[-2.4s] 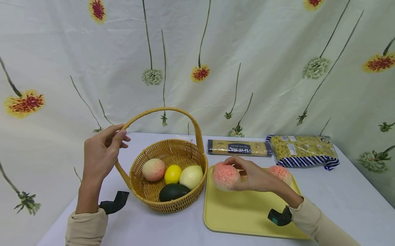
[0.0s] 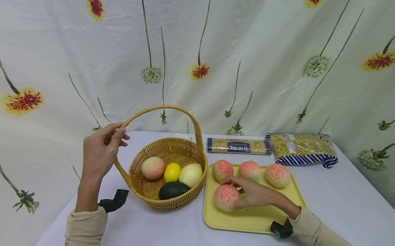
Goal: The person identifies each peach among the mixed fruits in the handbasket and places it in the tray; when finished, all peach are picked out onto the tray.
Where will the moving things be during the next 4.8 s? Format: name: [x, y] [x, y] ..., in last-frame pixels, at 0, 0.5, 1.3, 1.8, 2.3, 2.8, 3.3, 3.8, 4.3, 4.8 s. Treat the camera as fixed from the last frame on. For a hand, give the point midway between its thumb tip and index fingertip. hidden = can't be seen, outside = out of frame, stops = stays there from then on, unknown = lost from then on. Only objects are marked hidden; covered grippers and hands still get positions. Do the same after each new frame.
right hand: [218, 196] [215, 195] [215, 194] [216, 187] [209, 179] [201, 172] [190, 166] [175, 163] [164, 164] [153, 162]

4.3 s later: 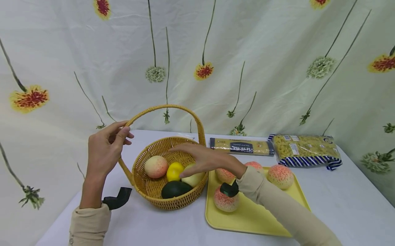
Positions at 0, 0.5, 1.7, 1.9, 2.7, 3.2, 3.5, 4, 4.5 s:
right hand: [167, 163] [156, 160] [143, 159] [144, 158] [143, 157] [141, 161] [145, 163] stops

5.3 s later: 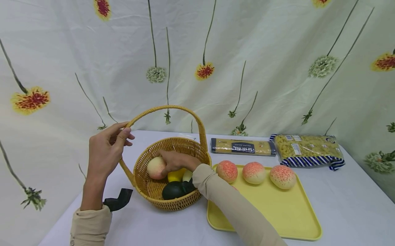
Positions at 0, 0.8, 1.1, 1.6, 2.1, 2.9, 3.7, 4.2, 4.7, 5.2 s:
pink speckled peach: [158, 167] [157, 163] [157, 161] [167, 156] [177, 155] [188, 166] [207, 169] [225, 176] [237, 178] [246, 179]
right hand: [151, 165] [149, 162] [150, 159] [156, 153] [168, 151] [177, 162] [196, 164] [214, 171] [226, 172] [235, 173]

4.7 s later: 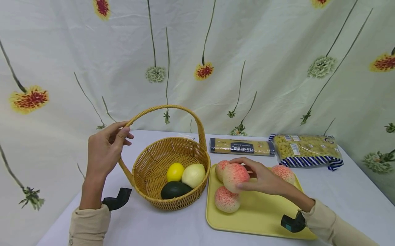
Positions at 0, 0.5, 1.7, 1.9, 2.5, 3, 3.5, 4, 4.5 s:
pink speckled peach: [236, 178] [245, 178] [257, 195] [257, 196] [259, 198] stops
right hand: [225, 172] [234, 173] [247, 189] [247, 190] [248, 192] stops

